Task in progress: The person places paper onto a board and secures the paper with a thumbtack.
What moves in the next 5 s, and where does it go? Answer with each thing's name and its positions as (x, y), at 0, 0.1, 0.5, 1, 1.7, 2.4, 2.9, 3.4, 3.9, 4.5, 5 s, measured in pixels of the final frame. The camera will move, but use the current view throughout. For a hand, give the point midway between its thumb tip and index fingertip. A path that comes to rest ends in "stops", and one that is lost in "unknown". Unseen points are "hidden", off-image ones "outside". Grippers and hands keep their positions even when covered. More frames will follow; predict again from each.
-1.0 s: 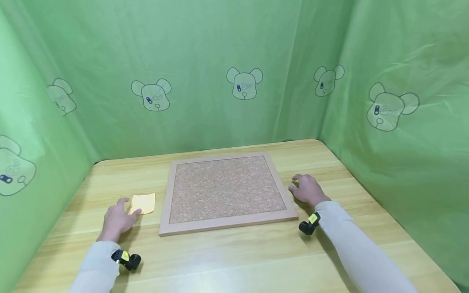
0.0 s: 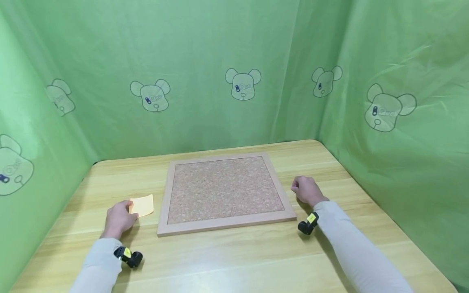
square orange paper note: (141, 206) (141, 206) (141, 207) (143, 202) (150, 193) (157, 192) (163, 191) (168, 191) (173, 191) (180, 189) (186, 188)
small dark red thumbtack: hidden hidden hidden hidden hidden hidden hidden (285, 177) (281, 176) (274, 176) (268, 176)
left hand: (147, 207) (146, 208) (146, 208) (148, 202) (157, 194) (164, 193) (169, 191) (175, 191) (180, 191) (187, 189) (193, 187)
right hand: (303, 188) (304, 188) (306, 188) (305, 187) (305, 188) (306, 186) (303, 183) (295, 179) (290, 178) (283, 179) (278, 178)

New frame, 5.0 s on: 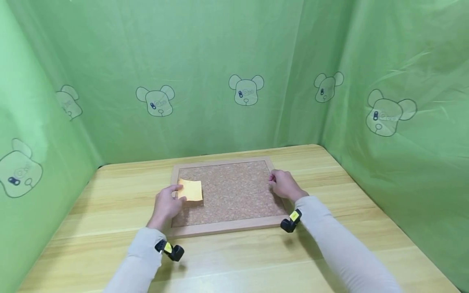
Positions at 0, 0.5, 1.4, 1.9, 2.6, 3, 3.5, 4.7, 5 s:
square orange paper note: (190, 190) (197, 191) (209, 193) (215, 193) (226, 194) stops
small dark red thumbtack: (271, 179) (268, 180) (261, 180) (257, 181) (250, 183) (244, 184) (239, 182) (228, 185) (228, 185)
left hand: (197, 191) (204, 192) (216, 192) (223, 193) (233, 194) (235, 194) (235, 196) stops
right hand: (281, 181) (276, 182) (270, 183) (265, 184) (258, 185) (253, 187) (248, 185) (241, 186) (241, 185)

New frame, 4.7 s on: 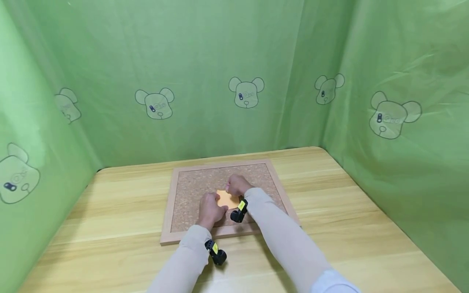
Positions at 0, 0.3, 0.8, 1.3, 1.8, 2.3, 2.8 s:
left hand: (236, 201) (235, 201) (235, 201) (235, 201) (235, 201) (223, 202) (203, 196)
right hand: (242, 189) (242, 188) (242, 190) (241, 191) (243, 189) (253, 183) (264, 182)

